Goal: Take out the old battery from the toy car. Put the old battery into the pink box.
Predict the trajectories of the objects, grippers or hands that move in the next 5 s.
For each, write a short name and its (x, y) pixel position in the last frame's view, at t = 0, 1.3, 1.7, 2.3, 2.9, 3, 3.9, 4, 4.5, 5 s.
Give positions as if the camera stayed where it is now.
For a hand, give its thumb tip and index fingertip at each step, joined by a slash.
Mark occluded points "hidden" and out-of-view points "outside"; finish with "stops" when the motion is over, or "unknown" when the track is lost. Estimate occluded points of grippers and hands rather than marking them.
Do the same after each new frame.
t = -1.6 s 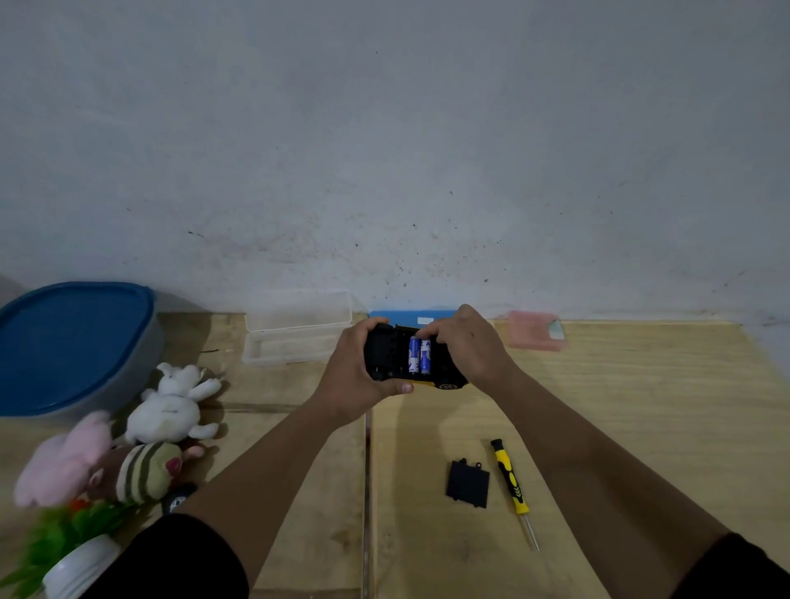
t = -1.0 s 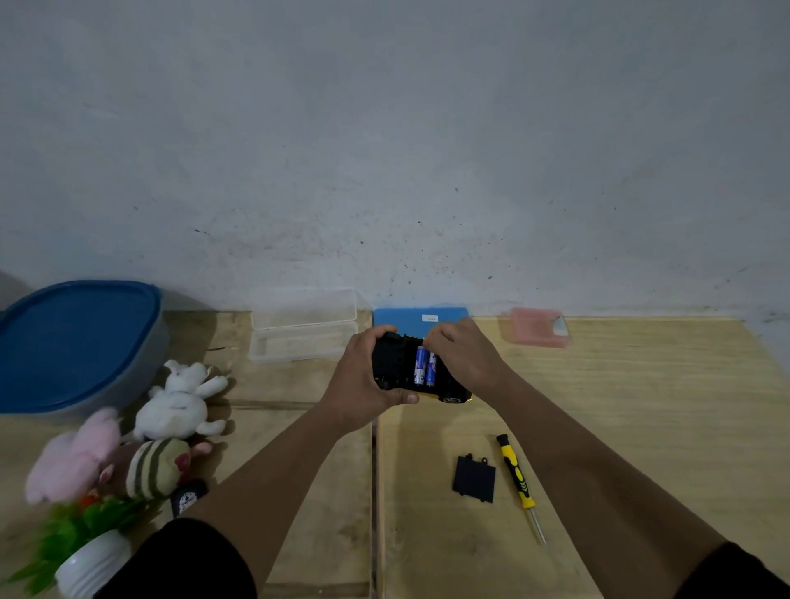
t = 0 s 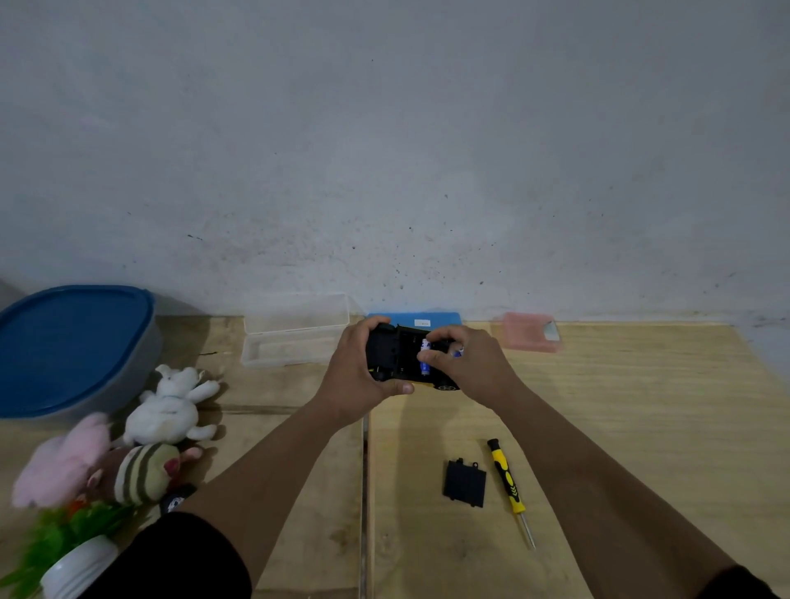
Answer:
gold toy car: (413, 354) (408, 373) (400, 382) (401, 372) (409, 472) (409, 476) (403, 440) stops
blue AA battery: (457, 352) hidden hidden (461, 433) hidden hidden hidden hidden hidden hidden
left hand: (413, 386)/(388, 319) (398, 403)/(385, 328) (384, 395)/(385, 330) (403, 365)/(381, 328) (432, 463)/(401, 421) (432, 462)/(399, 423) (518, 354)/(512, 309) (519, 351)/(516, 308) (517, 342)/(512, 302) (508, 349)/(514, 306)
right hand: (420, 347)/(426, 335) (412, 347)/(414, 320) (411, 363)/(414, 365) (421, 382)/(423, 368) (472, 454)/(479, 393) (473, 455)/(478, 398) (544, 348)/(547, 315) (541, 347)/(540, 316) (536, 339)/(537, 328) (536, 328)/(545, 325)

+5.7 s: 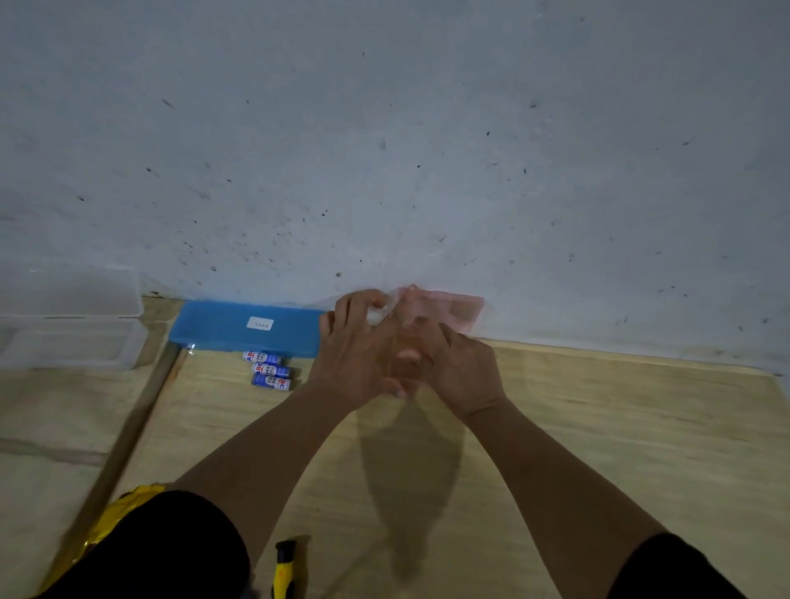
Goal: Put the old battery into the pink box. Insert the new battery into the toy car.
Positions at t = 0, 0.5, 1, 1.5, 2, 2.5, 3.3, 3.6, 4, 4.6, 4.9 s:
gold toy car: (121, 516) (121, 516) (121, 516) (121, 516) (121, 516) (121, 516) (121, 516) (121, 516) (121, 516) outside (83, 586)
pink plastic box: (434, 327) (433, 329) (435, 352) (429, 357) stops
blue AA battery: (263, 358) (263, 358) (263, 358) (263, 358) (263, 358) (262, 357) (265, 386) (266, 399) (268, 416) outside (187, 596)
left hand: (409, 391)/(406, 284) (405, 393)/(408, 285) (423, 388)/(406, 300) (401, 392)/(406, 350) (401, 390)/(412, 349) (218, 367)/(224, 313) (223, 373)/(225, 309) (224, 374)/(225, 312) (209, 370)/(212, 310) (137, 597)/(124, 506) (48, 584)/(73, 495)
right hand: (399, 343)/(417, 318) (395, 359)/(406, 352) (440, 361)/(446, 320) (435, 374)/(443, 329) (432, 360)/(444, 328) (254, 395)/(256, 366) (233, 393)/(257, 373) (230, 391)/(266, 384) (195, 415)/(244, 366) outside/(173, 536) outside/(90, 530)

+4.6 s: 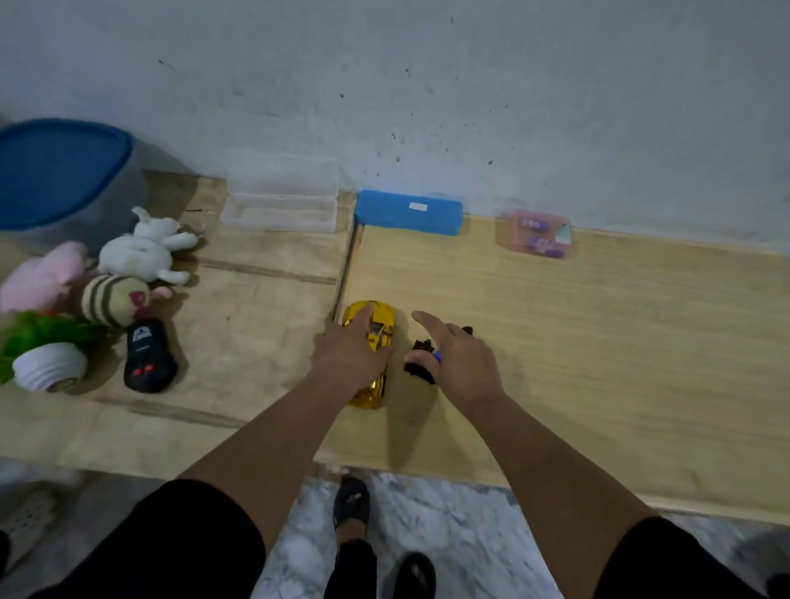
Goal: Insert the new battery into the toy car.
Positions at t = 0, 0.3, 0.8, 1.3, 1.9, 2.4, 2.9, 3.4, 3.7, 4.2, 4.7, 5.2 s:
gold toy car: (369, 352) (367, 326) (327, 261) (327, 215) (345, 219) (350, 238) (360, 233) (349, 224) (337, 209) (332, 204) (343, 208) (345, 204)
blue AA battery: (438, 356) (431, 333) (381, 257) (380, 230) (397, 229) (395, 228) (376, 218) (366, 231) (353, 213) stops
blue AA battery: hidden hidden hidden hidden hidden hidden (395, 177) (389, 174) (387, 185) (373, 194) (380, 183) (382, 194)
left hand: (392, 341)/(367, 299) (369, 307)/(352, 279) (335, 244)/(340, 218) (334, 234)/(335, 197) (350, 234)/(313, 159) (350, 271)/(329, 188) (363, 265)/(344, 193) (352, 260)/(333, 185) (344, 245)/(318, 172) (341, 242)/(315, 164) (343, 243)/(324, 165) (352, 240)/(329, 164)
right hand: (405, 346)/(417, 302) (392, 329)/(392, 278) (332, 256)/(330, 192) (320, 248)/(344, 215) (342, 250)/(361, 221) (341, 245)/(363, 200) (352, 168)/(360, 176) (360, 164)/(347, 164) (346, 195)/(356, 184) (339, 209)/(351, 186) (346, 183)/(343, 191) (340, 179)/(343, 176)

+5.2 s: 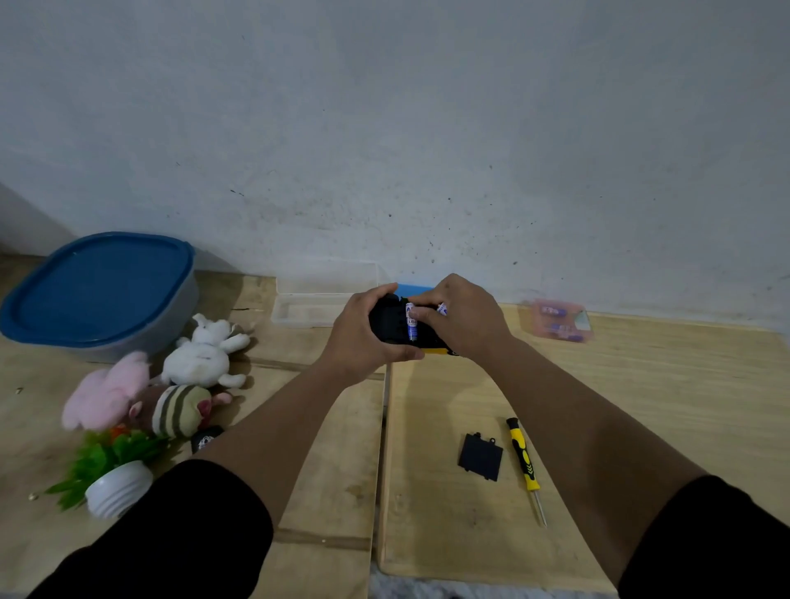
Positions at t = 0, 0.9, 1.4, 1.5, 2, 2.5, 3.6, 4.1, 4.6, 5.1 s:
gold toy car: (416, 324) (431, 334) (420, 325) (419, 324) (417, 325) (415, 331) (412, 313) (417, 319) (410, 318) (436, 316)
blue AA battery: (411, 321) (419, 330) (412, 323) (410, 323) (410, 322) (403, 328) (404, 314) (408, 318) (402, 318) (439, 314)
blue AA battery: (442, 309) (440, 308) (430, 313) (424, 317) (421, 323) (414, 329) (415, 316) (419, 319) (414, 320) (451, 320)
blue AA battery: hidden (460, 296) (457, 307) (458, 307) (454, 310) (451, 312) (427, 312) (431, 319) (426, 321) (463, 324)
left hand: (422, 355)/(394, 284) (429, 361)/(405, 291) (423, 354)/(394, 287) (421, 352)/(391, 286) (417, 354)/(397, 287) (409, 359)/(390, 296) (411, 341)/(391, 283) (415, 346)/(397, 288) (407, 348)/(394, 284) (430, 323)/(404, 264)
right hand: (411, 302)/(409, 295) (431, 292)/(425, 287) (419, 315)/(423, 306) (416, 315)/(417, 311) (410, 332)/(433, 289) (444, 300)/(423, 293) (414, 349)/(423, 298) (427, 340)/(426, 298) (418, 349)/(408, 292) (450, 346)/(462, 272)

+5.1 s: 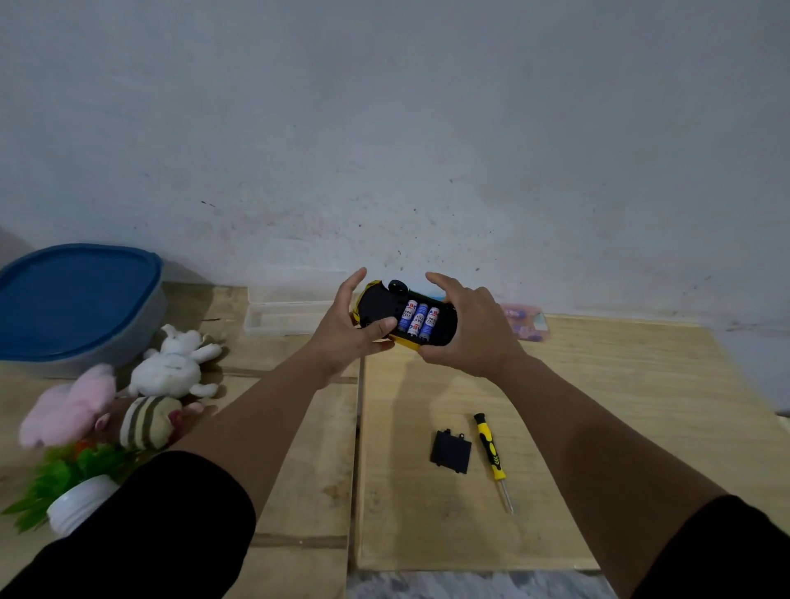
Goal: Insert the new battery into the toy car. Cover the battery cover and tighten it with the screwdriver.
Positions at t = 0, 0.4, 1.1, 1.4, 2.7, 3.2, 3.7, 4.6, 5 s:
gold toy car: (405, 316) (432, 353) (454, 393) (430, 415) (398, 447) (422, 427) (419, 421) (414, 415) (409, 411)
black battery cover: (451, 451) (451, 451) (451, 451) (451, 451) (451, 433) (425, 404) (426, 399) (416, 398) (413, 392)
blue AA battery: (407, 315) (426, 339) (448, 377) (427, 399) (400, 434) hidden hidden hidden hidden
blue AA battery: (418, 320) (428, 350) (451, 385) (428, 409) (399, 445) hidden hidden hidden hidden
blue AA battery: (430, 324) (431, 360) (452, 396) (430, 419) (399, 456) (423, 432) (421, 427) (412, 422) (409, 419)
left hand: (399, 322)/(374, 269) (408, 323)/(392, 282) (465, 407)/(429, 339) (436, 425)/(414, 358) (398, 462)/(390, 395) (424, 456)/(410, 373) (412, 426)/(406, 367) (419, 451)/(402, 365) (415, 450)/(397, 360)
right hand: (418, 345)/(428, 275) (446, 348)/(428, 311) (467, 387)/(450, 340) (458, 397)/(462, 352) (453, 411)/(457, 414) (420, 383)/(424, 383) (425, 379)/(429, 380) (412, 378)/(414, 378) (412, 372)/(411, 371)

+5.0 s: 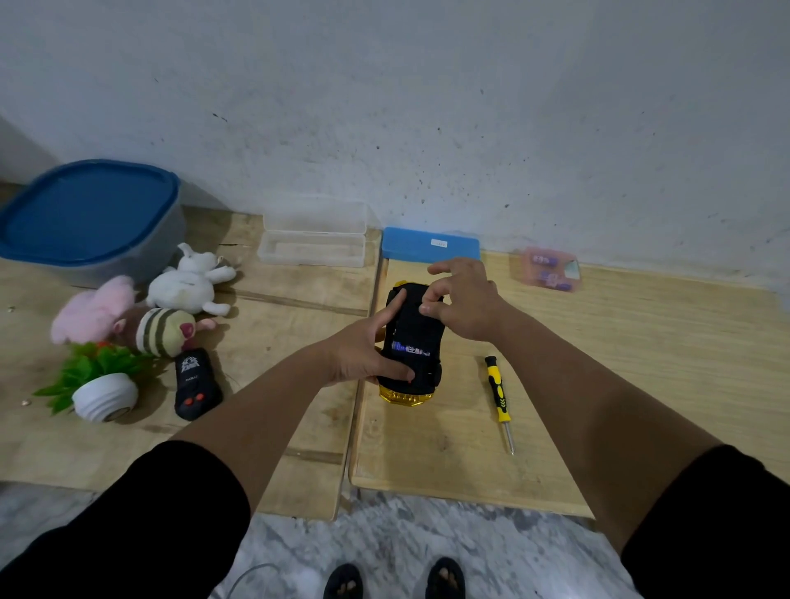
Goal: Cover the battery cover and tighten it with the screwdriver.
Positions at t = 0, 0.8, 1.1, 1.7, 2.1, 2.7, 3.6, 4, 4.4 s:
gold toy car: (412, 342) (414, 338) (415, 345) (421, 365) (441, 376) (450, 350) (421, 326) stops
black battery cover: (418, 325) (414, 336) (414, 344) (424, 367) (454, 376) (467, 346) (422, 317) stops
yellow and black screwdriver: (500, 401) (500, 401) (500, 401) (500, 401) (499, 399) (515, 276) (483, 261) (472, 254) (451, 246)
left hand: (413, 379)/(405, 291) (415, 375)/(408, 283) (417, 376)/(414, 291) (420, 367)/(420, 307) (438, 379)/(433, 323) (450, 351)/(435, 295) (417, 326)/(415, 269) stops
right hand: (418, 303)/(418, 303) (416, 315)/(421, 286) (417, 322)/(406, 277) (474, 338)/(485, 306) (491, 389)/(502, 357) (513, 271)/(516, 269) (487, 254)/(488, 250) (477, 246)/(479, 240) (446, 247)/(453, 214)

